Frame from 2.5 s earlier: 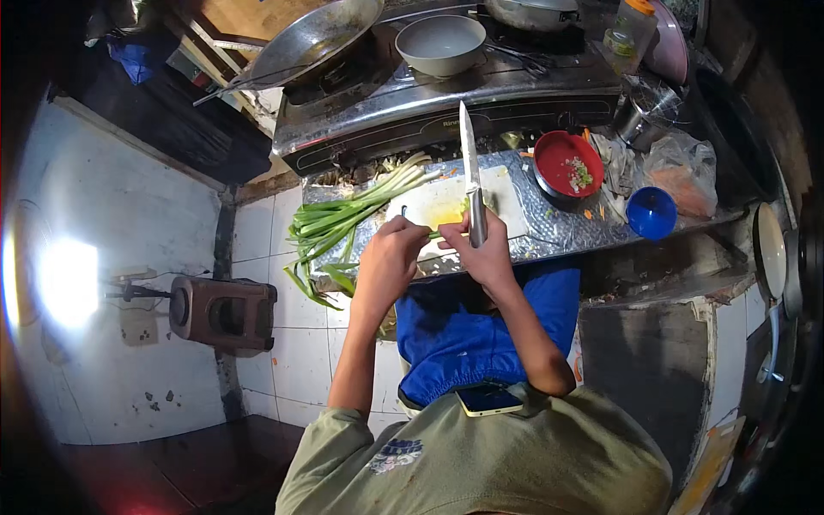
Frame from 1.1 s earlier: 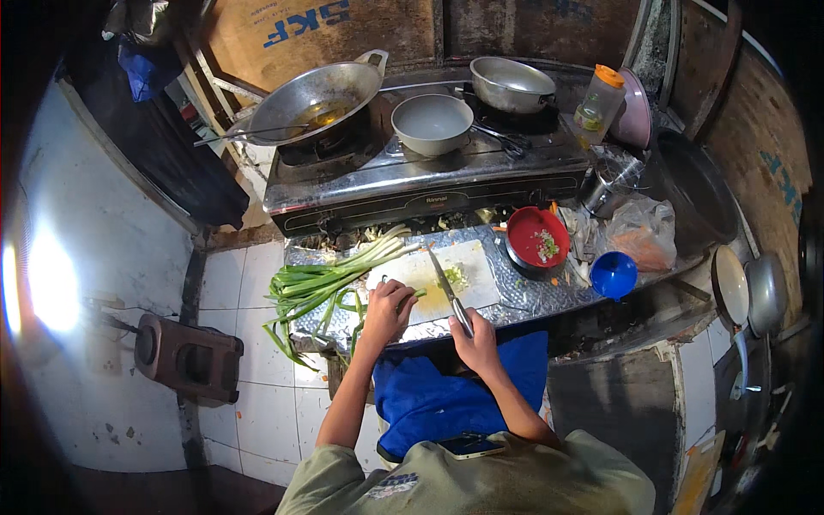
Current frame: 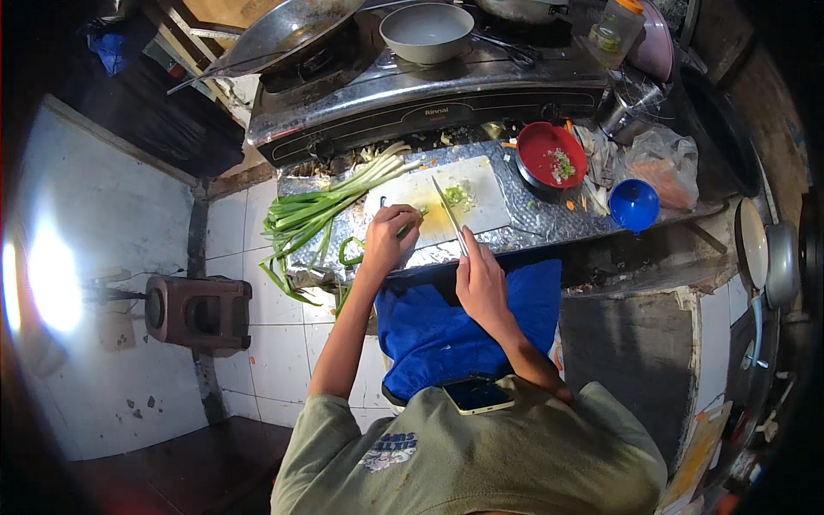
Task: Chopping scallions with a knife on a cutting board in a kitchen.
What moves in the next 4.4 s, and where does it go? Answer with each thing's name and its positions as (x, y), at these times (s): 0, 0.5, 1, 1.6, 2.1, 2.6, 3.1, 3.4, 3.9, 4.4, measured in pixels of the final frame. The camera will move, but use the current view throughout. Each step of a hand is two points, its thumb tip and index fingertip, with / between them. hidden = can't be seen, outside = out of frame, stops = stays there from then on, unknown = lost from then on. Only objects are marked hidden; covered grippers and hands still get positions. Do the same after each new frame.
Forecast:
steel kitchen knife: (452, 219) (453, 220) (434, 221) (434, 225) (439, 227) (436, 219) (432, 221) (433, 223) (432, 222) (446, 219)
right hand: (460, 259)/(466, 224) (458, 253)/(468, 226) (446, 257)/(451, 230) (448, 261)/(451, 232) (460, 264)/(459, 235) (451, 258)/(455, 226) (447, 258)/(450, 226) (448, 259)/(450, 228) (448, 255)/(449, 223) (460, 255)/(463, 225)

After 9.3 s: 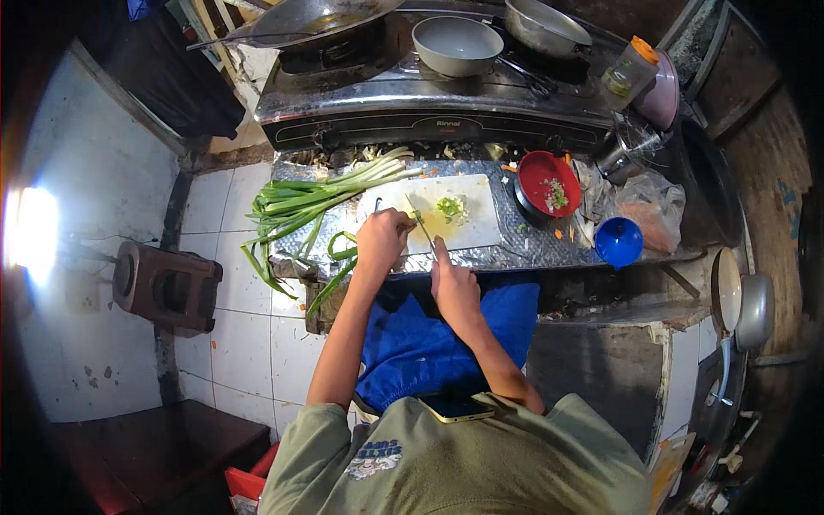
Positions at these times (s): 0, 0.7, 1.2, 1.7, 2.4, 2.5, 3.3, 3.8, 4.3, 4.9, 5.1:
steel kitchen knife: (424, 228) (445, 227) (438, 230) (426, 232) (424, 232) (424, 233) (429, 237) (452, 226) (419, 231) stops
right hand: (436, 268)/(441, 239) (453, 264)/(460, 241) (447, 264)/(454, 243) (436, 269)/(444, 242) (436, 270)/(441, 243) (436, 270)/(442, 243) (443, 272)/(448, 246) (456, 263)/(467, 237) (436, 277)/(436, 243) (431, 282)/(432, 243) (430, 284)/(428, 242)

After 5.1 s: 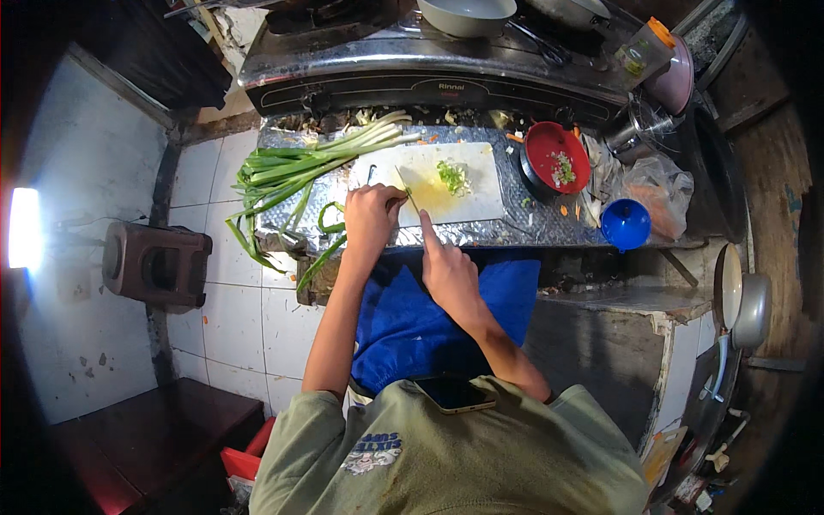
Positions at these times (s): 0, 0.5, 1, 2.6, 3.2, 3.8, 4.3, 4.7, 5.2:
steel kitchen knife: (411, 198) (423, 204) (435, 194) (439, 196) (448, 190) (410, 200) (406, 202) (405, 201) (424, 199)
right hand: (426, 257)/(425, 213) (439, 259)/(437, 215) (450, 244)/(451, 204) (456, 254)/(452, 211) (462, 241)/(460, 203) (427, 252)/(424, 214) (428, 256)/(422, 216) (428, 258)/(416, 214) (444, 256)/(436, 212)

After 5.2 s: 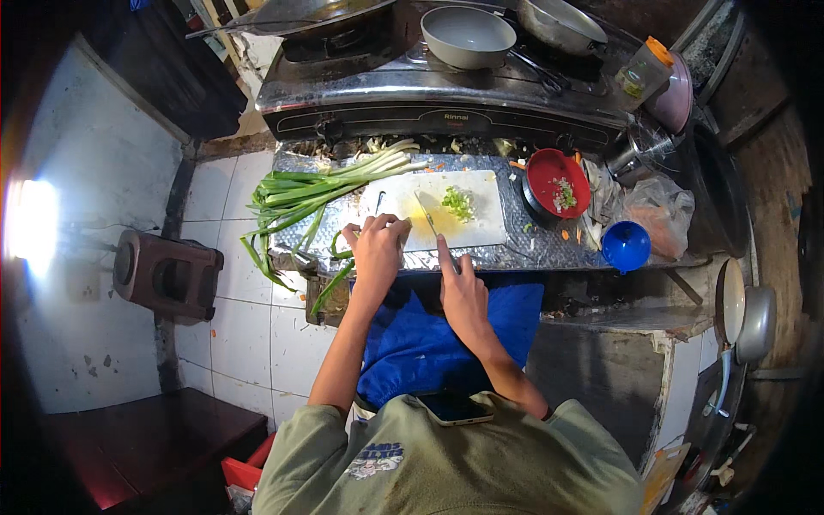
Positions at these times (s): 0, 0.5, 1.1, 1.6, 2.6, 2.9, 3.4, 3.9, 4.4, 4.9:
steel kitchen knife: (431, 224) (454, 213) (449, 219) (426, 222) (443, 216) (451, 220) (463, 219) (698, 197) (743, 273) (528, 218)
left hand: (400, 232)/(404, 226) (412, 224)/(415, 220) (414, 222)/(413, 218) (411, 223)/(412, 219) (412, 223)/(412, 219) (414, 224)/(412, 220) (413, 224)/(412, 221) (401, 225)/(401, 222) (410, 224)/(408, 219) (410, 223)/(409, 218)
right hand: (449, 279)/(442, 237) (462, 260)/(465, 224) (458, 265)/(460, 227) (440, 275)/(437, 235) (462, 270)/(454, 230) (466, 264)/(456, 228) (473, 267)/(467, 229) (663, 327)/(714, 172) (681, 428)/(742, 262) (520, 265)/(555, 220)

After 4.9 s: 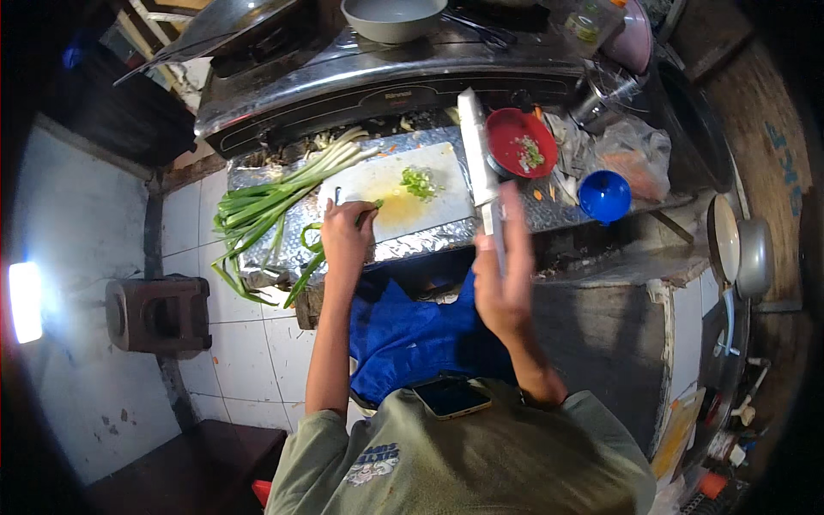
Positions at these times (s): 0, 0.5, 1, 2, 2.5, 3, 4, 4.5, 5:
steel kitchen knife: (485, 187) (383, 209) (393, 208) (411, 205) (407, 196) (391, 205) (387, 210) (403, 220) (407, 214)
right hand: (487, 239)/(516, 184) (406, 260)/(396, 218) unknown

